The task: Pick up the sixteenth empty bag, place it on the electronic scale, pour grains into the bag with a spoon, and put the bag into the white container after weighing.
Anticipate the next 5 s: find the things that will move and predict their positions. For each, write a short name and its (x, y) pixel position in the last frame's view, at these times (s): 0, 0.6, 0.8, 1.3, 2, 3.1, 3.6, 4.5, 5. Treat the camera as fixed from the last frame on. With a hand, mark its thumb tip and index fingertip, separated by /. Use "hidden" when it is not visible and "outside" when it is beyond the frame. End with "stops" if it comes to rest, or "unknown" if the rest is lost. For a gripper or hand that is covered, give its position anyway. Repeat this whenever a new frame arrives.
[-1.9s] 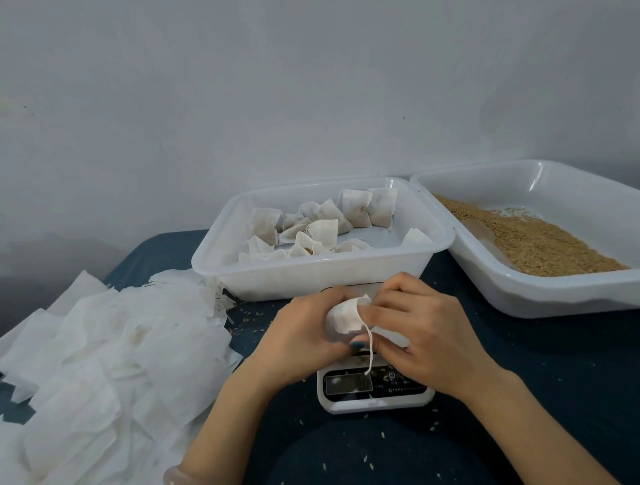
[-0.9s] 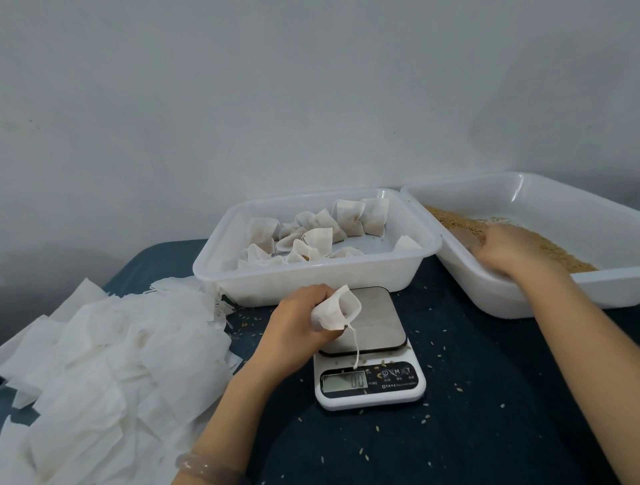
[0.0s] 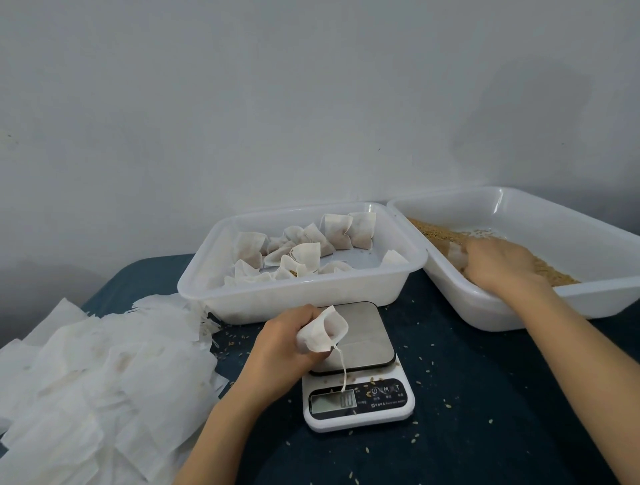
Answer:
white drawstring filter bag: (322, 331) (318, 326) (316, 323) (305, 315) (289, 318) (295, 331) (292, 329) (277, 312) (282, 316)
clear plastic scoop: (455, 253) (460, 245) (457, 230) (390, 252) (364, 295) (345, 295) (346, 292) (404, 214) (448, 253)
left hand: (329, 344)/(325, 336) (328, 338)/(325, 333) (328, 335)/(325, 332) (319, 329)/(314, 322) (300, 332)/(297, 318) (320, 337)/(310, 326) (315, 330)/(304, 324) (281, 311)/(286, 313) (281, 309)/(306, 303)
right hand: (479, 258)/(474, 258) (478, 241)/(477, 257) (485, 218)/(482, 238) (454, 245)/(447, 255) (428, 266)/(412, 269) (390, 246)/(392, 261) (395, 240)/(395, 254) (441, 245)/(441, 227) (454, 258)/(452, 248)

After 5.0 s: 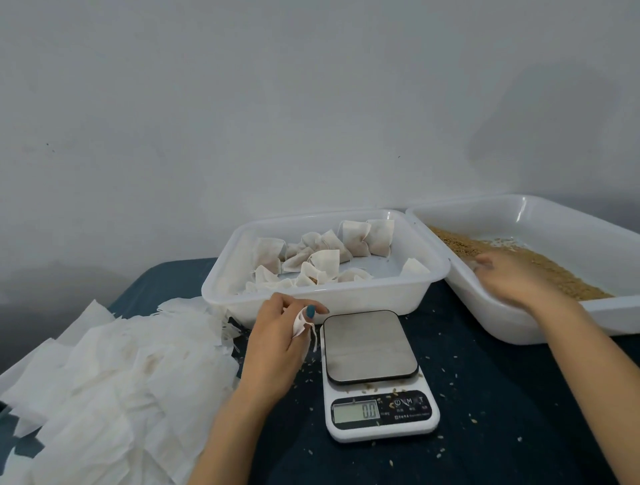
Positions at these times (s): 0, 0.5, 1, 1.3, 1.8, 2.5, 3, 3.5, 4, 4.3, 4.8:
white drawstring filter bag: (304, 324) (315, 341) (367, 336) (360, 338) (358, 338) (361, 339) (303, 245) hidden hidden hidden hidden
left hand: (303, 317)/(328, 311) (329, 306)/(330, 305) (351, 296)/(361, 300) (333, 308)/(338, 306) (329, 309)/(330, 306) (350, 313)/(346, 315) (286, 227)/(295, 212) (278, 280)/(288, 275) (269, 291)/(256, 312) (220, 343)/(203, 339) (249, 313)/(236, 335)
right hand: (477, 268)/(475, 258) (433, 268)/(424, 250) (415, 319)/(400, 314) (414, 323)/(401, 320) (416, 326)/(403, 325) (416, 325)/(402, 324) (414, 324)/(402, 324) (411, 322)/(403, 309) (412, 326)/(401, 315) stops

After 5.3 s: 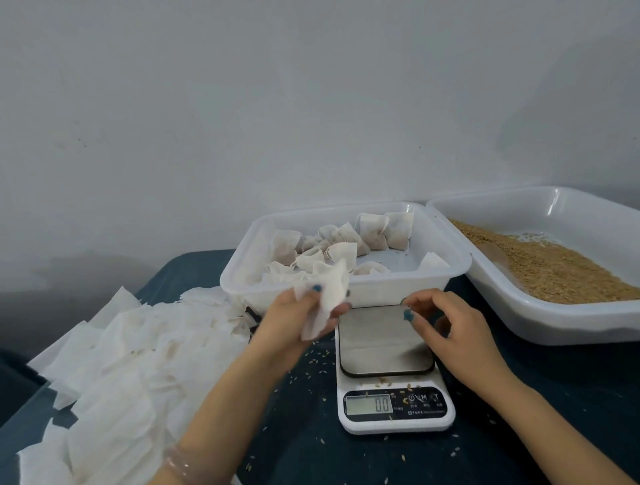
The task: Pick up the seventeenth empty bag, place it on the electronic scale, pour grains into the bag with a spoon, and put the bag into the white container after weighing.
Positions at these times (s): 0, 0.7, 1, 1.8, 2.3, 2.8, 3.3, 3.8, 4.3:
white drawstring filter bag: (324, 295) (373, 319) (371, 319) (379, 328) (382, 336) (370, 330) (351, 310) stops
left hand: (317, 294)/(332, 288) (351, 310)/(369, 301) (347, 308)/(366, 300) (374, 308)/(362, 283) (396, 356)/(379, 307) (371, 344)/(365, 316) (355, 318)/(352, 303) (364, 315)/(359, 306) (364, 317)/(360, 307)
right hand: (407, 317)/(404, 308) (406, 319)/(405, 309) (408, 315)/(409, 308) (405, 326)/(384, 320) (396, 333)/(381, 315) (406, 313)/(392, 326) (422, 286)/(411, 281) (510, 269)/(523, 283) (508, 264)/(533, 287)

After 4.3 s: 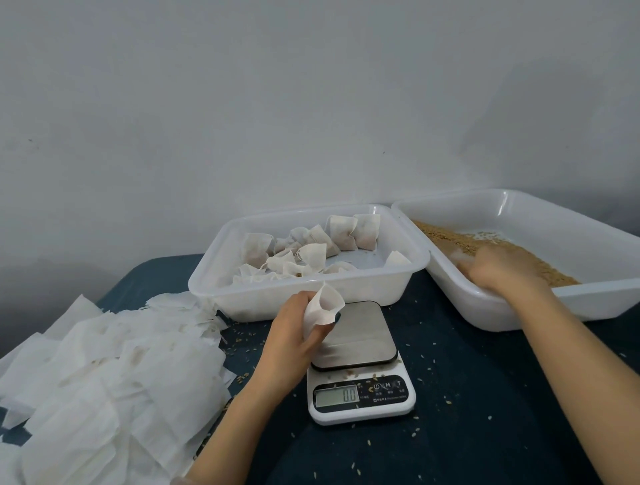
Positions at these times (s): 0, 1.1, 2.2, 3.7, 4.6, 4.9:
clear plastic scoop: (455, 255) (459, 249) (463, 245) (373, 266) (353, 257) (360, 252)
right hand: (461, 260)/(483, 279) (482, 233)/(488, 244) (481, 222)/(475, 232) (448, 194)/(415, 218) (424, 128)/(401, 195) (449, 148)/(420, 188)

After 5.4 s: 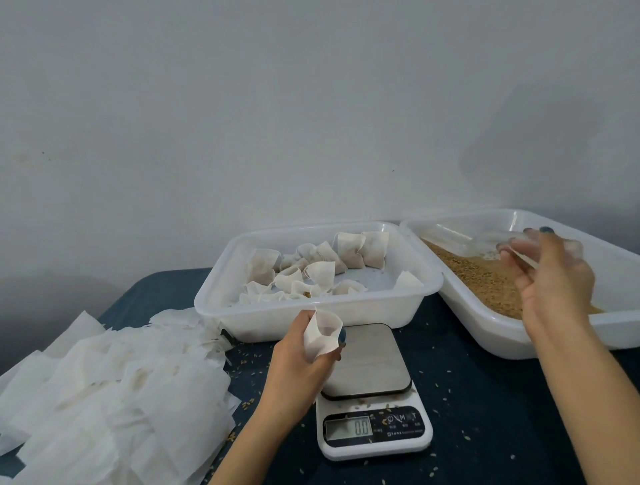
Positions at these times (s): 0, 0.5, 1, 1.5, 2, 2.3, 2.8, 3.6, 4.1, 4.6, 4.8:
white drawstring filter bag: (322, 335) (321, 336) (322, 336) (331, 341) (328, 342) (325, 339) (316, 336) (314, 326) (355, 352) (350, 356) (349, 356)
clear plastic scoop: (462, 241) (479, 268) (491, 250) (412, 283) (370, 298) (370, 289) (450, 242) (460, 264) (465, 277) stops
left hand: (339, 344)/(334, 333) (337, 345)/(333, 335) (340, 346)/(335, 339) (347, 345)/(340, 338) (343, 349)/(333, 342) (340, 346)/(335, 338) (334, 333)/(333, 334) (317, 307)/(338, 315) (334, 324)/(348, 321) (318, 314)/(326, 313) (316, 313)/(323, 313)
right hand: (541, 228)/(532, 232) (505, 247)/(489, 263) (598, 243)/(567, 251) (519, 230)/(479, 242) (450, 176)/(418, 225) (454, 162)/(420, 217) (531, 249)/(513, 253) (431, 291)/(436, 271) (396, 331)/(408, 341) (402, 332)/(415, 344) (403, 331)/(416, 345)

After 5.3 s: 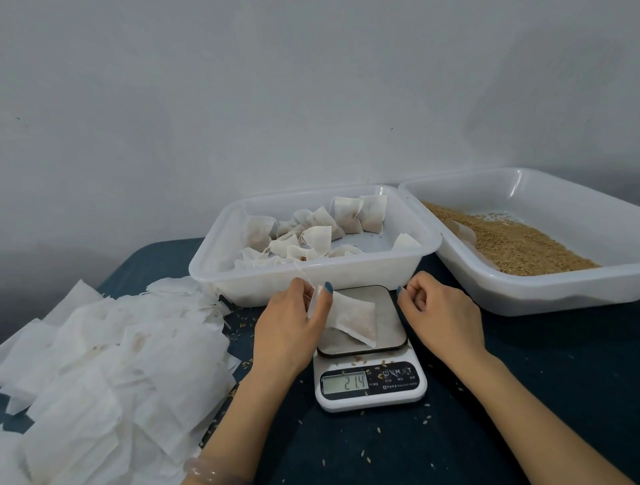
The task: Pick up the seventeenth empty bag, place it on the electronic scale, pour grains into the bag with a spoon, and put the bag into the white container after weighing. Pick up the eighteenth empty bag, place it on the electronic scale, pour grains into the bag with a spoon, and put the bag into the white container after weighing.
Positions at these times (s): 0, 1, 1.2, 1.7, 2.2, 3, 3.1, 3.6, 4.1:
white drawstring filter bag: (349, 316) (271, 234) (273, 251) (270, 239) stops
white drawstring filter bag: hidden hidden hidden hidden hidden hidden (258, 288) (284, 262) (350, 284)
left hand: (325, 285)/(312, 304) (252, 219)/(268, 215) (262, 251)/(275, 255) (260, 246)/(260, 258) (210, 300)/(200, 293) (223, 304)/(239, 288) (231, 299)/(241, 280) (259, 267)/(278, 250) (360, 301)/(354, 274)
right hand: (402, 290)/(413, 302) (404, 291)/(414, 304) (404, 291)/(414, 304) (403, 291)/(414, 304) (402, 292)/(413, 304) (403, 292)/(414, 304) (403, 292)/(414, 304) (387, 290)/(402, 302) (379, 287)/(375, 292)

